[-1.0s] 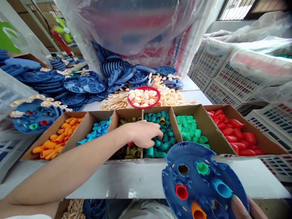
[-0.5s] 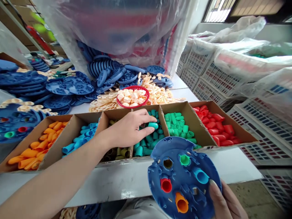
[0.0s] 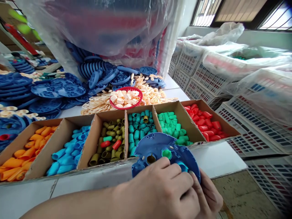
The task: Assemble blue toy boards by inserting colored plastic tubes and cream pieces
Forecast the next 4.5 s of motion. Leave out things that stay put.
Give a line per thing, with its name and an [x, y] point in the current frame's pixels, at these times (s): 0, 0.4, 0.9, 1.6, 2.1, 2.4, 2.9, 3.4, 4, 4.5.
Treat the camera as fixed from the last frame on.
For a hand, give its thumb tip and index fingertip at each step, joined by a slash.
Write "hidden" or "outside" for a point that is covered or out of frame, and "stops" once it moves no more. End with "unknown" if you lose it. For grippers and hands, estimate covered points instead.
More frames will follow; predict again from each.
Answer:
blue round toy board: [165, 167] [161, 177] [153, 176] [155, 179] [156, 180] [163, 170] [165, 167] [167, 165] [163, 166] [162, 165]
teal plastic tube: [158, 158] [171, 195] [170, 194] [167, 192] [171, 192] [178, 187] [179, 183] [180, 182] [176, 183] [175, 182]
left hand: [192, 190]/[187, 193] [167, 172]/[168, 176] [169, 173]/[164, 180] [148, 162]/[152, 161] [141, 148]/[153, 142] [146, 161]/[141, 166] [149, 173]/[142, 184] [165, 190]/[161, 190] [161, 187]/[154, 197] [169, 188]/[159, 189]
right hand: [189, 175]/[188, 165] [179, 178]/[183, 164] [174, 177]/[177, 162] [173, 174]/[174, 161] [176, 174]/[178, 163] [183, 171]/[189, 162] [185, 167]/[194, 160] [186, 164]/[193, 159] [181, 167]/[189, 158] [180, 167]/[187, 158]

